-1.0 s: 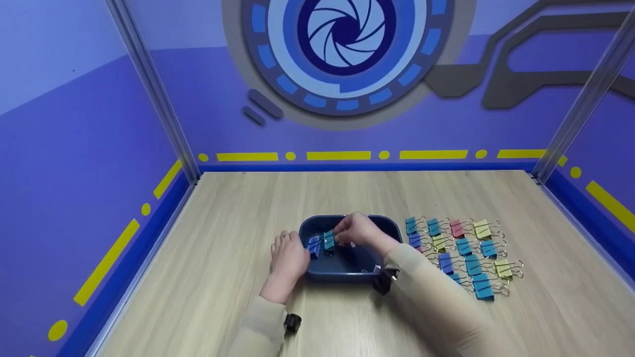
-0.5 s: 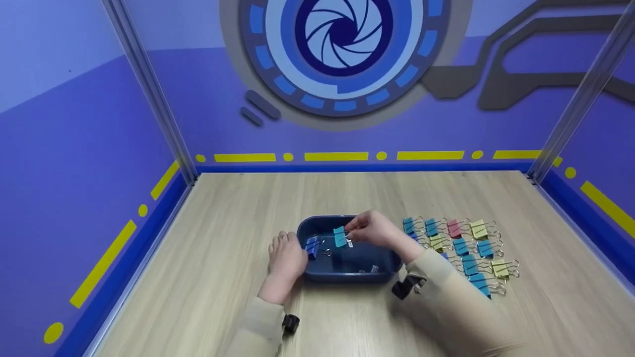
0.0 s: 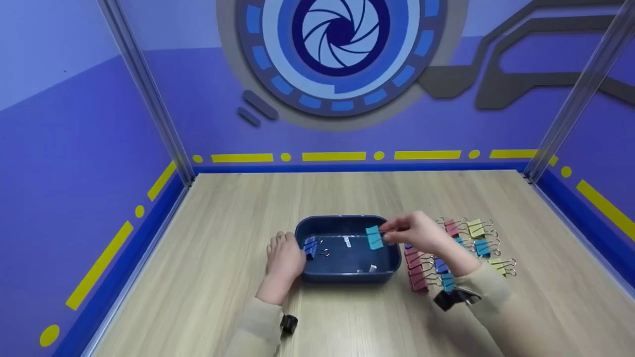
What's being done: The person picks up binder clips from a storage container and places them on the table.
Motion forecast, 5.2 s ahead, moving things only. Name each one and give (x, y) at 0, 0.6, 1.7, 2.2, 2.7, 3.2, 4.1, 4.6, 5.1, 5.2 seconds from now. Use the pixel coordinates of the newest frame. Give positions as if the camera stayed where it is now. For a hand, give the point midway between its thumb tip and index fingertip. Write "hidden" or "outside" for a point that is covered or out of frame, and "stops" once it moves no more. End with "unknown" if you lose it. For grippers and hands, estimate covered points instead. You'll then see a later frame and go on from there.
teal binder clip: (374, 238) (444, 251) (511, 285) (505, 287) stops
right hand: (385, 237) (454, 250) (523, 284) (517, 286) (517, 288) (517, 286) (503, 263) (456, 249) (414, 244) (407, 243)

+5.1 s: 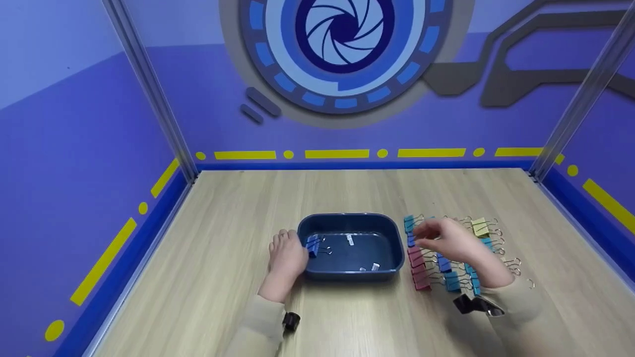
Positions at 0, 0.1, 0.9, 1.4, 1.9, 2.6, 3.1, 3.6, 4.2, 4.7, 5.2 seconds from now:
blue binder clip: (314, 246) (314, 246) (314, 246) (314, 246) (314, 246) (311, 246) (315, 246) (329, 242) (368, 258) (393, 278) hidden
right hand: (417, 242) (411, 242) (366, 243) (341, 242) (326, 242) (319, 246) (324, 245) (340, 242) (381, 257) (404, 277) unknown

